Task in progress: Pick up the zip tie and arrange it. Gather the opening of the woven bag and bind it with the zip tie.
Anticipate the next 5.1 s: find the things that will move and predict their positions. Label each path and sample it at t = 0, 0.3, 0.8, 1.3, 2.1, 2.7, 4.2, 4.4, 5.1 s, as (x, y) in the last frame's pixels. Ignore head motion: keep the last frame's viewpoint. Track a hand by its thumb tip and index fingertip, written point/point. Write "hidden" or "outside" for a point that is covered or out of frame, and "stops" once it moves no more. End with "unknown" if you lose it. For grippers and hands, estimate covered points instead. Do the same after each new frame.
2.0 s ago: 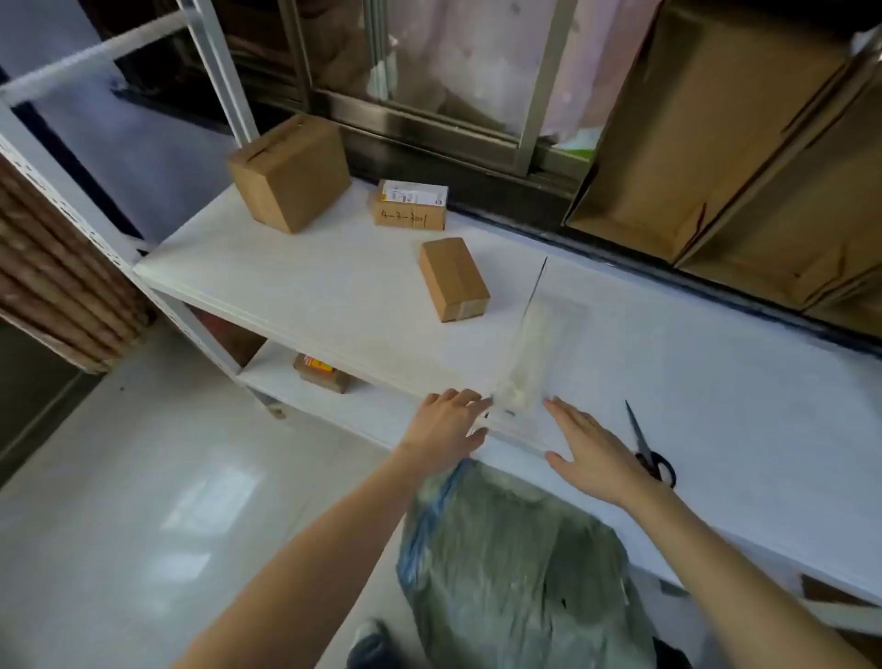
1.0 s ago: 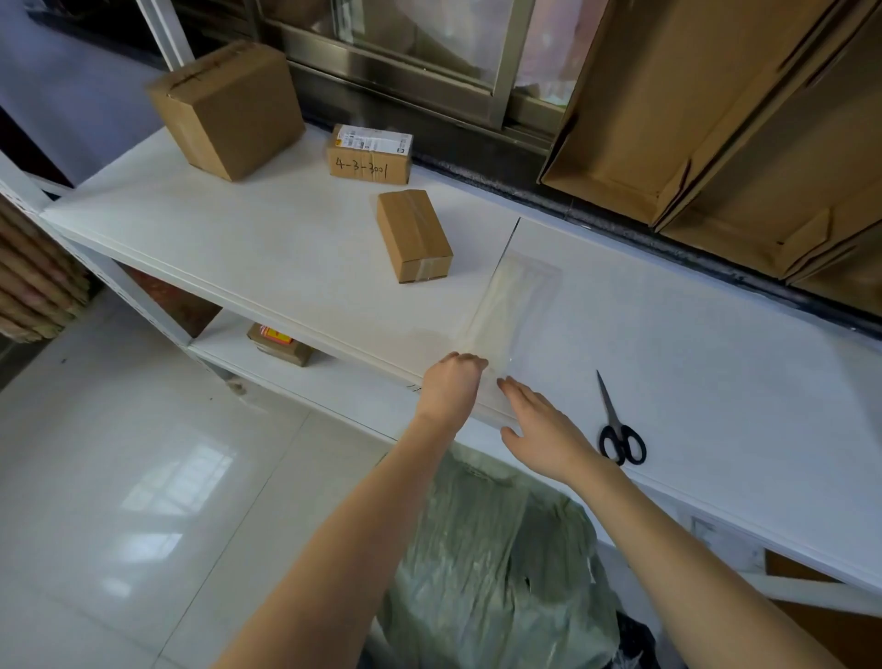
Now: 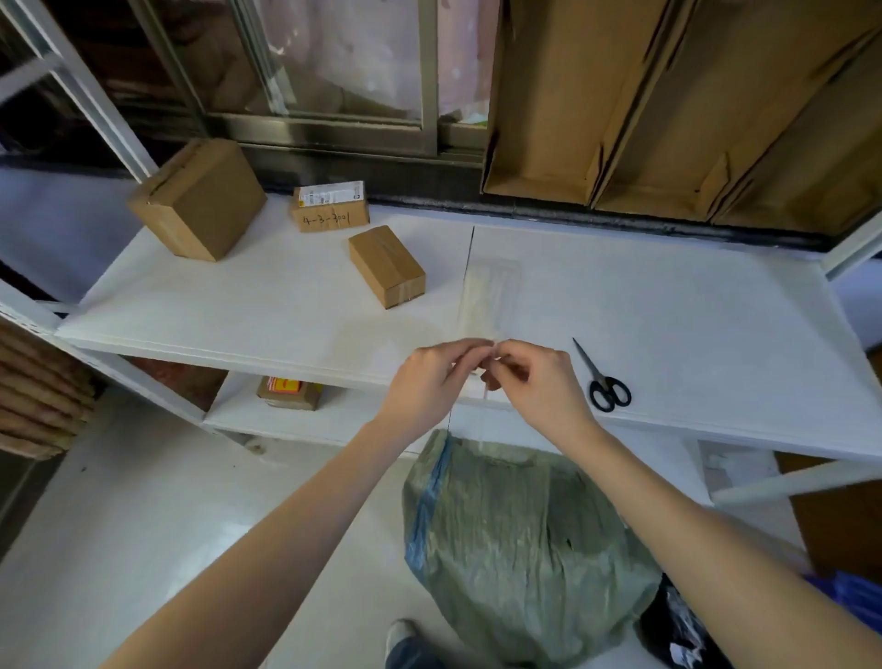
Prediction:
white zip tie: (488, 375) (533, 472) (590, 479) (565, 479) (592, 575) hidden (623, 562) (626, 559) (638, 547)
left hand: (482, 348)/(491, 344) (543, 451)/(546, 430) (580, 483)/(582, 481) (557, 478)/(559, 479) (588, 579)/(594, 574) (600, 593)/(612, 574) (592, 539)/(589, 528) (595, 544)/(595, 538) (552, 516)/(541, 501)
right hand: (489, 361)/(481, 370) (550, 412)/(547, 418) (596, 462)/(596, 467) (566, 471)/(562, 475) (596, 560)/(576, 560) (646, 577)/(633, 593) (586, 556)/(613, 556) (571, 564)/(598, 546) (598, 551)/(608, 537)

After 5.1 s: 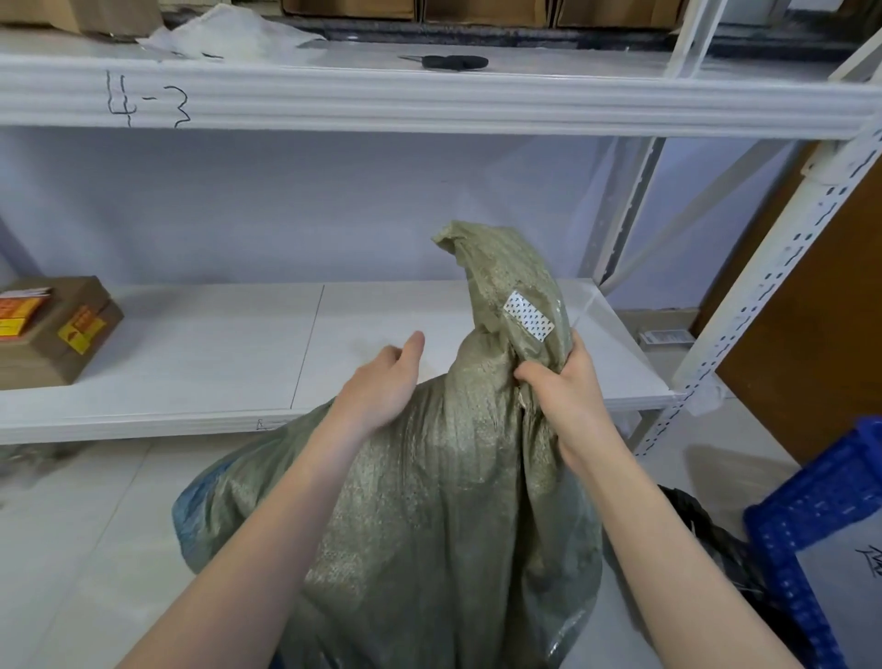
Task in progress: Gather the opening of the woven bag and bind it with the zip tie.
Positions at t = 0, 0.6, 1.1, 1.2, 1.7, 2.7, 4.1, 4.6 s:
white zip tie: (576, 320) (557, 331) hidden hidden hidden (565, 328) hidden hidden
green woven bag: (448, 490) (453, 478) (457, 487) (456, 487) (467, 486) (463, 482) (465, 468) (468, 470)
left hand: (422, 331)/(415, 349) (465, 344)/(462, 327) (461, 293)/(484, 304) (451, 301)/(468, 317) (440, 324)/(478, 372) (430, 328)/(439, 327) (468, 304)/(480, 268) (498, 306)/(511, 280)
right hand: (516, 368)/(524, 327) (478, 363)/(510, 342) (468, 382)/(479, 342) (479, 386)/(486, 347) (502, 387)/(498, 351) (481, 366)/(507, 330) (459, 368)/(468, 311) (450, 391)/(455, 378)

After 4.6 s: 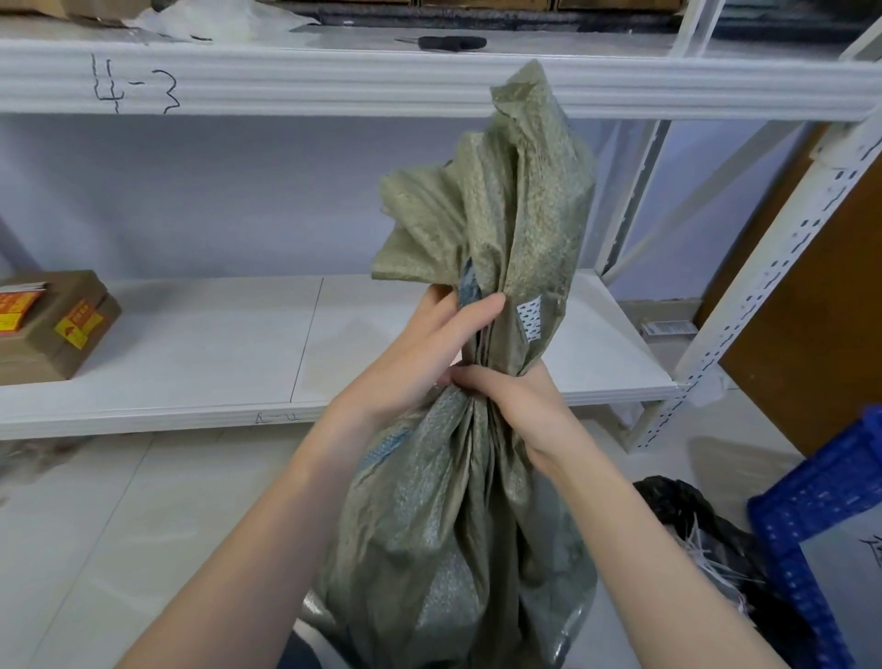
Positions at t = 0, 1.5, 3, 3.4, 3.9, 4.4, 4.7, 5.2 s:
white zip tie: hidden (511, 366) (495, 336) (480, 347) (476, 365) (467, 361) (477, 355) (471, 362)
green woven bag: (469, 462) (446, 463) (449, 467) (447, 472) (446, 478) (448, 472) stops
left hand: (497, 294)/(510, 267) (481, 362)/(493, 352) (476, 326)/(489, 336) (460, 348)/(453, 373) (453, 348)/(433, 376) (452, 362)/(429, 369) (476, 369)/(453, 373) (456, 350)/(455, 357)
right hand: (449, 382)/(454, 369) (536, 330)/(525, 342) (508, 319)/(473, 330) (473, 344)/(471, 350) (455, 364)/(458, 366) (443, 365)/(436, 354) (466, 357)/(461, 352) (460, 366)/(455, 362)

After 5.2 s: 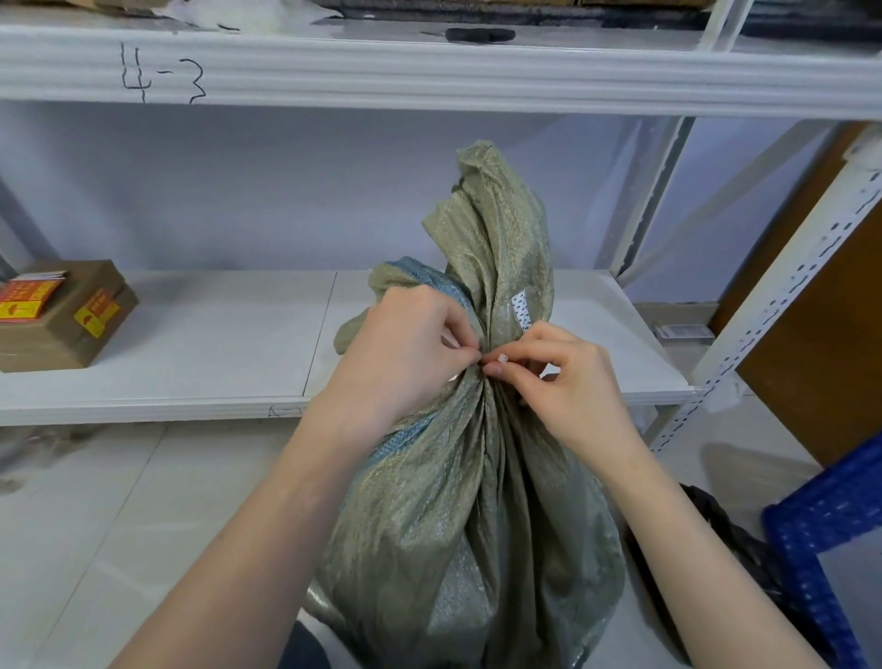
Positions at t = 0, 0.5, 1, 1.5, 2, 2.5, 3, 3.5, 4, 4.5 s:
left hand: (478, 347)/(478, 354) (504, 356)/(499, 357) (490, 358)/(488, 367) (489, 358)/(485, 364) (486, 354)/(484, 363) (486, 359)/(485, 366) (488, 364)/(482, 356) (504, 363)/(503, 354) (485, 362)/(485, 362) (485, 360)/(487, 358)
right hand: (482, 364)/(477, 359) (489, 361)/(484, 356) (488, 366)/(496, 366) (489, 367)/(503, 364) (488, 366)/(504, 366) (486, 367)/(502, 367) (486, 372)/(480, 348) (501, 352)/(497, 332) (513, 351)/(510, 328) (484, 353)/(497, 378)

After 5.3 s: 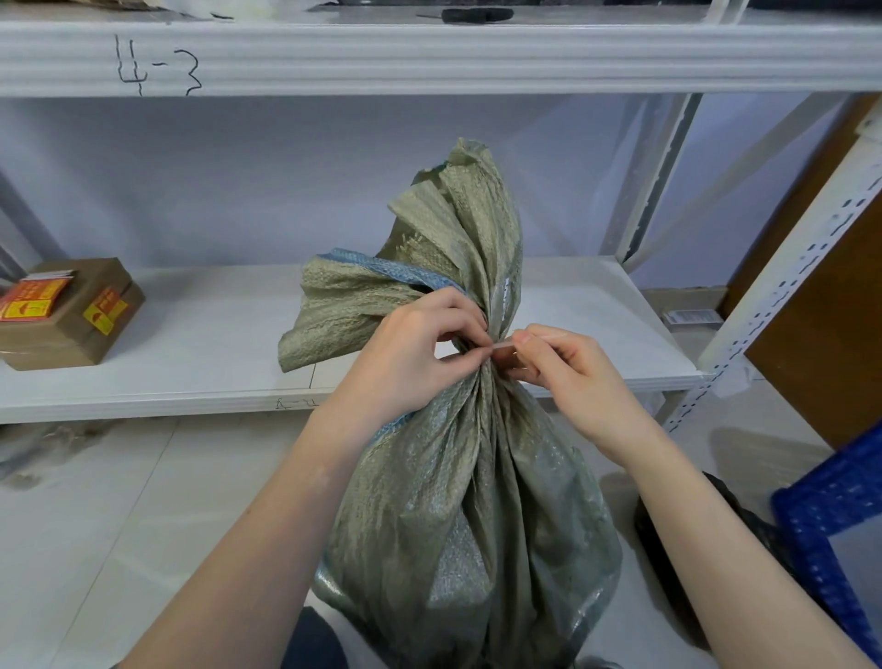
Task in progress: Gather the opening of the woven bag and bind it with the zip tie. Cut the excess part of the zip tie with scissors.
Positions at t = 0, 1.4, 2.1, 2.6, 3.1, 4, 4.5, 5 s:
white zip tie: (499, 346) (505, 343) (497, 340) (497, 342) (481, 351) (466, 327) stops
green woven bag: (471, 462) (475, 465) (470, 464) (469, 469) (466, 483) (456, 498) stops
left hand: (489, 350)/(489, 350) (494, 341)/(495, 338) (480, 342)/(483, 340) (491, 344)/(495, 338) (484, 356)/(484, 345) (415, 191)/(395, 73) (443, 78)/outside (445, 68)/outside
right hand: (512, 335)/(493, 364) (508, 332)/(505, 362) (523, 328)/(534, 348) (498, 332)/(500, 351) (499, 341)/(516, 288) (522, 171)/(522, 63) (474, 46)/outside outside/(478, 16)

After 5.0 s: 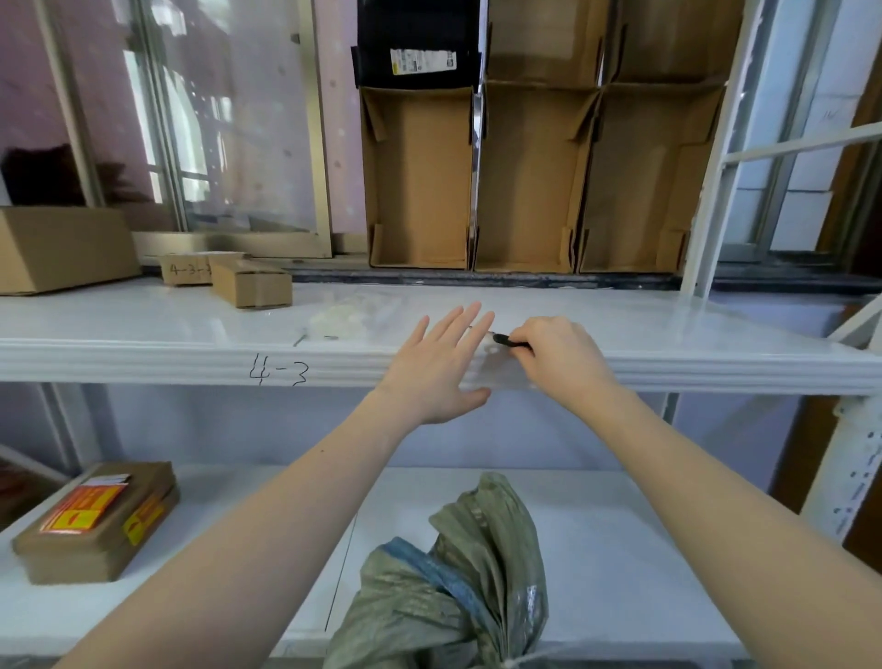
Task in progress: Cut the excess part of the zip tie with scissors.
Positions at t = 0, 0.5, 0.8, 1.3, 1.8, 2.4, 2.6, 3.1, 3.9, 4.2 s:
white zip tie: (515, 661) (515, 661) (515, 661) (514, 663) (513, 665) (489, 654) (477, 652) (485, 661) (484, 643) (491, 652)
black-handled scissors: (504, 339) (560, 391) (535, 476) (559, 601) (571, 653) outside outside outside outside outside
left hand: (489, 384)/(489, 306) (556, 406)/(562, 435) (581, 512)/(593, 525) (593, 657)/(575, 577) (500, 651)/(518, 621) (500, 633)/(503, 664) (490, 633)/(492, 618) (496, 633)/(486, 637) (493, 632)/(484, 639) (501, 638)/(493, 643)
right hand: (516, 339)/(512, 345) (582, 423)/(576, 413) (572, 545)/(558, 522) (568, 641)/(556, 659) outside outside outside outside outside outside

